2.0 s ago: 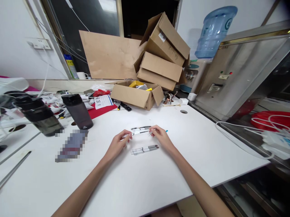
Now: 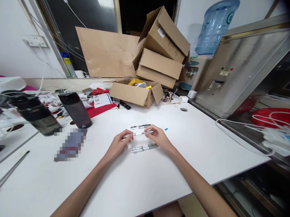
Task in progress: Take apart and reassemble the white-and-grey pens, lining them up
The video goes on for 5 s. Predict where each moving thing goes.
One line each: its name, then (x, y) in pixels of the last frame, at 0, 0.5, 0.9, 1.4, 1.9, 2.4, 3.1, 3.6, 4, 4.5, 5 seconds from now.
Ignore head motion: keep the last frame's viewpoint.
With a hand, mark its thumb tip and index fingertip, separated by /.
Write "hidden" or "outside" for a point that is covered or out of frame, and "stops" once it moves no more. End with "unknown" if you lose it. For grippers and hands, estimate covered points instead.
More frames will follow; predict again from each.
white-and-grey pen: (140, 134) (139, 134) (139, 134) (140, 134) (139, 135) (139, 135) (139, 134) (140, 135) (149, 130) (159, 128) (159, 128)
left hand: (133, 135)/(134, 137) (133, 135)/(134, 138) (134, 135)/(135, 138) (134, 135)/(134, 138) (134, 135)/(134, 138) (134, 135)/(134, 139) (134, 134)/(134, 135) (139, 138)/(142, 139) (137, 138)/(139, 139) (132, 141)/(124, 146) (131, 144)/(124, 146)
right hand: (146, 134)/(145, 132) (146, 134)/(145, 132) (146, 133)/(145, 132) (148, 131)/(145, 131) (146, 134)/(143, 133) (147, 132)/(144, 133) (146, 132)/(144, 133) (142, 134)/(140, 134) (159, 121)/(155, 123) (169, 117)/(169, 121) (169, 117)/(168, 120)

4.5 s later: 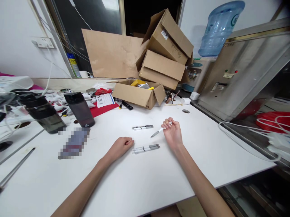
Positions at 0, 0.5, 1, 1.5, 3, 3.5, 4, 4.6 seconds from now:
white-and-grey pen: (161, 130) (161, 129) (161, 129) (161, 129) (143, 140) (142, 130) (144, 142) (145, 145)
left hand: (134, 142)/(125, 147) (132, 144)/(125, 146) (131, 145)/(125, 145) (131, 144)/(126, 146) (140, 140)/(140, 140) (134, 134)/(134, 133) (135, 143)/(136, 144) (135, 143)/(136, 145)
right hand: (171, 119)/(171, 123) (171, 118)/(170, 121) (171, 119)/(171, 120) (170, 120)/(170, 120) (146, 142)/(140, 137) (153, 130)/(150, 129) (152, 140)/(151, 142) (152, 138)/(151, 141)

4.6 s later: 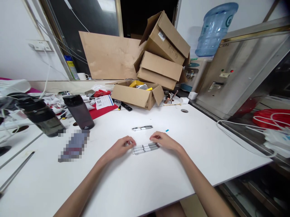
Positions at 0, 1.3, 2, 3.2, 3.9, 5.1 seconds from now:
white-and-grey pen: (142, 128) (142, 132) (142, 135) (142, 134) (141, 135) (138, 131)
grey pen grip section: hidden (151, 132) hidden (152, 133) (152, 132) (161, 122)
left hand: (135, 144)/(136, 145) (134, 135)/(132, 132) (134, 136)/(137, 137) (132, 134)/(132, 143) (134, 134)/(133, 146) (132, 133)/(136, 133)
right hand: (152, 139)/(151, 141) (150, 134)/(150, 131) (153, 133)/(152, 139) (149, 134)/(147, 133) (150, 133)/(148, 133) (160, 123)/(160, 121)

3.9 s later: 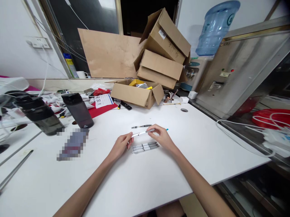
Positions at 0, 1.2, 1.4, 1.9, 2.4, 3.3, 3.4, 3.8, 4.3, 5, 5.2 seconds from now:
white-and-grey pen: (140, 134) (137, 130) stops
thin black ink refill: hidden (147, 128) (147, 128) (149, 128) (155, 119) (154, 120) (155, 120) (154, 121) (152, 120) (156, 122) (156, 122)
grey pen grip section: (151, 131) (160, 121) (158, 124) (157, 130) (166, 125) (166, 125) (167, 125) (166, 126) (165, 125) (165, 127) (165, 129)
left hand: (133, 133)/(132, 145) (132, 132)/(135, 132) stops
right hand: (149, 132)/(147, 132) (159, 122)/(160, 120) (157, 123)/(155, 126) (156, 124)/(156, 131) (161, 121)/(160, 122) (162, 121)/(161, 121) (162, 121)/(161, 121) (161, 122)/(160, 121) (160, 122)/(159, 121) (164, 119)/(164, 127) (165, 119)/(164, 128)

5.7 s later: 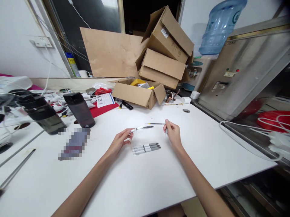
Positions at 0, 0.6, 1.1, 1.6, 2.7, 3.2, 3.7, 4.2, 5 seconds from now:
white-and-grey pen: (137, 128) (138, 129) (139, 131) (140, 131) (140, 131) (142, 134) stops
thin black ink refill: (157, 124) (153, 127) (149, 130) (148, 130) (148, 130) hidden hidden hidden hidden
grey pen grip section: (167, 131) (164, 133) hidden hidden hidden (152, 133) stops
left hand: (131, 130)/(136, 131) (131, 130)/(136, 132) (133, 132)/(138, 133) (133, 133)/(137, 133) (133, 132)/(137, 133) (136, 135)/(140, 136) stops
right hand: (166, 120)/(165, 131) (162, 122)/(162, 133) (153, 129)/(152, 131) (152, 130)/(151, 132) (155, 129)/(152, 129) (152, 132)/(150, 131) stops

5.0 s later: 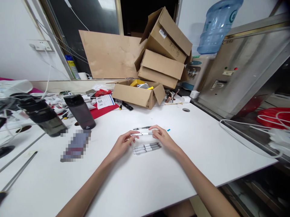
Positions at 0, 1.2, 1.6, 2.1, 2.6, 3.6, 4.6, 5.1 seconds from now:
white-and-grey pen: (143, 134) (142, 139) (158, 129) (163, 129) (164, 129) (165, 128) (143, 132) (144, 133)
grey pen grip section: (151, 134) hidden (152, 135) (157, 134) (158, 134) (159, 133) (155, 132) (153, 132)
left hand: (136, 136)/(140, 134) (143, 140)/(146, 142) (139, 138)/(143, 140) (134, 139)/(138, 141) (134, 140)/(138, 142) (134, 140)/(138, 142) (137, 137)/(139, 133) (135, 134)/(135, 136)
right hand: (153, 131)/(150, 131) (145, 137)/(144, 138) (166, 120)/(163, 123) (173, 118)/(174, 125) (173, 119)/(175, 125) (175, 117)/(176, 124) (152, 132)/(149, 132) (159, 124)/(155, 129)

